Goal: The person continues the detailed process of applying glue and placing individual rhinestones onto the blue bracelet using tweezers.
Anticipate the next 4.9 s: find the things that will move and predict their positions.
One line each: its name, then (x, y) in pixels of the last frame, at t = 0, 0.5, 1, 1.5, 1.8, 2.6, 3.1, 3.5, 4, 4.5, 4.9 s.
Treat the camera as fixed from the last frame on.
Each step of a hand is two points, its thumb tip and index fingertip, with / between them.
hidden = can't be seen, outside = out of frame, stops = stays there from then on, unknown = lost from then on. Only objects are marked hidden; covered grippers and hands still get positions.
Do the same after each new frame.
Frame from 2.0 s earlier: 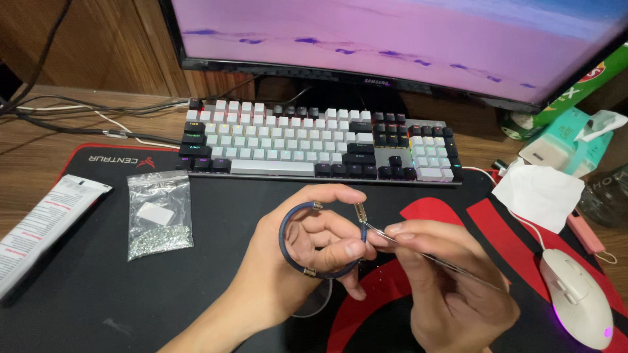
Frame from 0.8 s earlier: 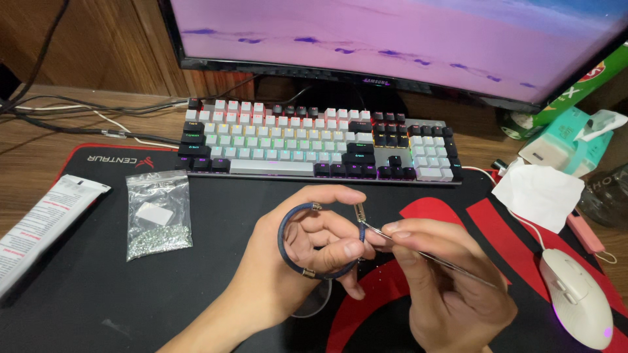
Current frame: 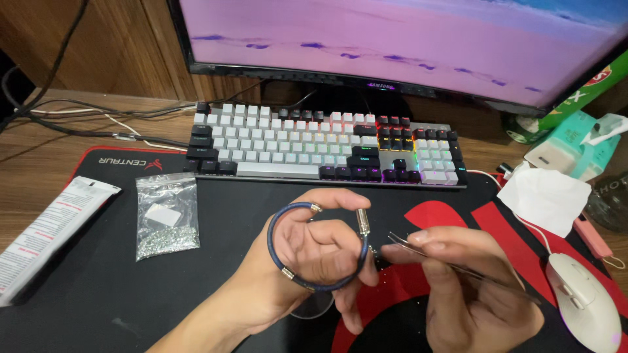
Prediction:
blue bracelet with metal clasp: (318, 247) (320, 254) (325, 255) (330, 257) (328, 251) (327, 262) (328, 267) (327, 270) (331, 274) (346, 282) (353, 285)
metal tweezers: (459, 268) (459, 280) (457, 287) (454, 281) (458, 279) (456, 313) (441, 317) (440, 317) (459, 306) (456, 295) (454, 292)
left hand: (353, 258)/(364, 208) (357, 275)/(371, 218) (365, 269)/(375, 216) (369, 273)/(377, 217) (368, 270)/(376, 217) (358, 288)/(388, 230) (359, 294)/(395, 248) (356, 300)/(399, 252) (372, 282)/(389, 233) stops
right hand: (436, 251)/(428, 252) (441, 265)/(431, 264) (438, 270)/(426, 272) (433, 263)/(420, 268) (433, 257)/(422, 264) (439, 310)/(427, 276) (452, 342)/(445, 311) (445, 343)/(439, 314) (445, 308)/(455, 286) (441, 279)/(424, 279) (434, 276)/(425, 277)

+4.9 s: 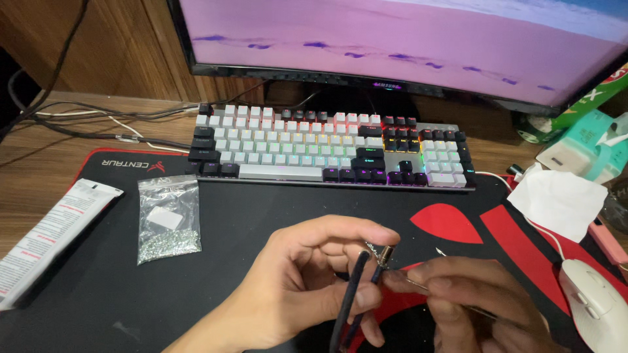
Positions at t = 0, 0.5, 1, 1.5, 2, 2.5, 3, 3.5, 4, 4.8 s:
blue bracelet with metal clasp: (357, 296) (362, 296) (360, 296) (302, 231) (292, 229) (317, 247) (329, 259) stops
metal tweezers: (464, 305) (466, 307) (468, 310) (466, 274) (449, 270) (463, 296) (465, 307) stops
left hand: (374, 297)/(393, 243) (376, 300)/(395, 242) (377, 299)/(396, 244) (341, 251)/(356, 192) (329, 249)/(347, 187) (361, 268)/(373, 213) (373, 284)/(383, 230) (372, 285)/(383, 231) stops
right hand: (442, 288)/(433, 288) (445, 286)/(436, 287) (448, 294)/(441, 293) (454, 264)/(447, 263) (422, 257)/(418, 255) (437, 282)/(431, 275) (433, 285)/(425, 280) stops

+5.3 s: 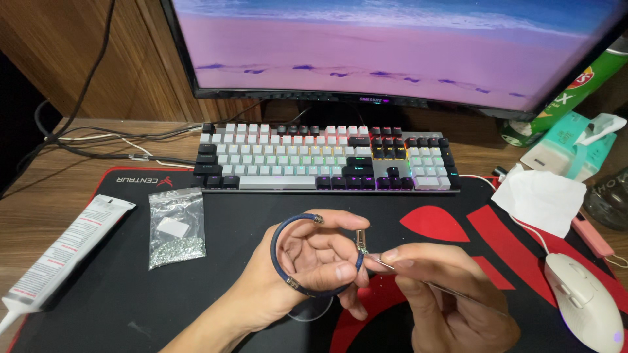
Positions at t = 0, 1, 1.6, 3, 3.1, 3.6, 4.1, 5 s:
blue bracelet with metal clasp: (317, 255) (301, 229) (275, 192) (310, 227) (321, 219) (325, 211) (316, 206) (298, 193)
metal tweezers: (434, 285) (426, 276) (396, 251) (384, 233) (396, 228) (406, 226) (403, 240) (403, 245)
left hand: (352, 272)/(364, 228) (334, 242)/(345, 197) (302, 202)/(315, 156) (336, 244)/(329, 224) (323, 218)/(328, 208) (354, 258)/(348, 236) (342, 248)/(340, 233) (325, 233)/(321, 220)
right hand: (405, 270)/(401, 266) (407, 267)/(407, 265) (373, 247)/(366, 247) (351, 241)/(349, 236) (359, 236)/(356, 236) (365, 231)/(358, 232) (360, 232)/(357, 223) (386, 249)/(378, 240)

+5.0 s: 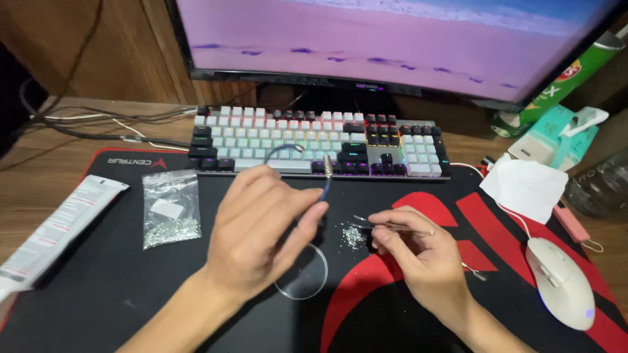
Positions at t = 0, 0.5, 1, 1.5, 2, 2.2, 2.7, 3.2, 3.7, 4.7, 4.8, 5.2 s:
blue bracelet with metal clasp: (298, 171) (285, 168) (281, 164) (287, 166) (289, 169) (289, 169) (290, 170) (290, 170) (282, 166) stops
metal tweezers: (394, 227) (394, 244) (398, 238) (392, 241) (387, 241) (375, 241) (372, 242) (371, 241) (364, 246) (313, 249) stops
left hand: (324, 209)/(319, 197) (306, 204)/(309, 183) (304, 200)/(301, 184) (308, 205)/(306, 188) (310, 206)/(310, 190) (312, 206)/(311, 190) (311, 207)/(311, 189) (312, 207)/(311, 191) (306, 202)/(303, 186) stops
right hand: (379, 231)/(371, 222) (383, 246)/(377, 238) (388, 239)/(382, 240) (380, 243)/(376, 244) (374, 244)/(367, 244) (365, 243)/(360, 244) (362, 244)/(358, 248) (360, 245)/(358, 251) (350, 250)/(343, 248) (303, 251)/(301, 255) stops

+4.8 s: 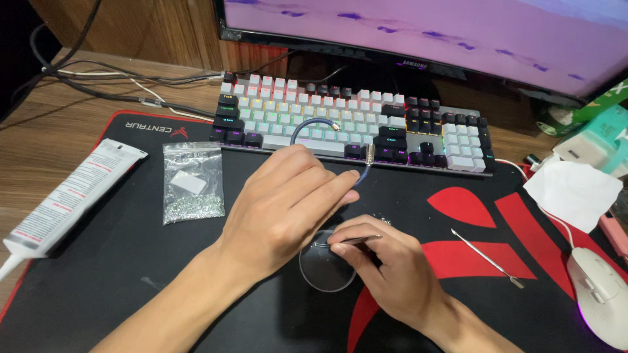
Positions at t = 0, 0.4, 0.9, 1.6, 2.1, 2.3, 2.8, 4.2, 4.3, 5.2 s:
blue bracelet with metal clasp: (331, 147) (331, 148) (332, 147) (333, 148) (333, 149) (333, 149) (329, 145) (356, 171) stops
metal tweezers: (349, 241) (348, 241) (349, 240) (349, 240) (348, 241) (348, 241) (360, 232) (463, 261) (460, 261) (458, 254)
left hand: (356, 188)/(352, 174) (358, 189)/(352, 177) (358, 190)/(353, 176) (358, 189)/(353, 176) (358, 191)/(354, 178) (358, 189)/(353, 177) (353, 192)/(352, 173) (375, 227)/(377, 217) stops
right hand: (338, 244)/(333, 247) (339, 245)/(332, 246) (339, 243)/(332, 245) (339, 244)/(332, 245) (337, 244)/(330, 245) (339, 245)/(332, 246) (353, 231)/(349, 251) (433, 235)/(430, 234) (439, 237)/(432, 230) (427, 225)/(421, 221)

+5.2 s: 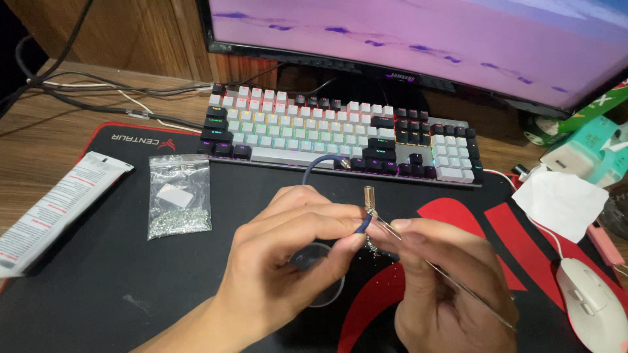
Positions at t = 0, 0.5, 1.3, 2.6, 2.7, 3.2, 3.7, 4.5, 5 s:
metal tweezers: (442, 272) (441, 271) (443, 270) (442, 272) (442, 271) (442, 273) (443, 274) (432, 281) (455, 265)
right hand: (411, 241)/(405, 238) (410, 240)/(404, 236) (411, 238)/(406, 234) (413, 245)/(405, 236) (413, 245)/(405, 236) (410, 247)/(405, 239) (407, 243)/(403, 236) (399, 249)/(397, 238) (425, 241)/(420, 237)

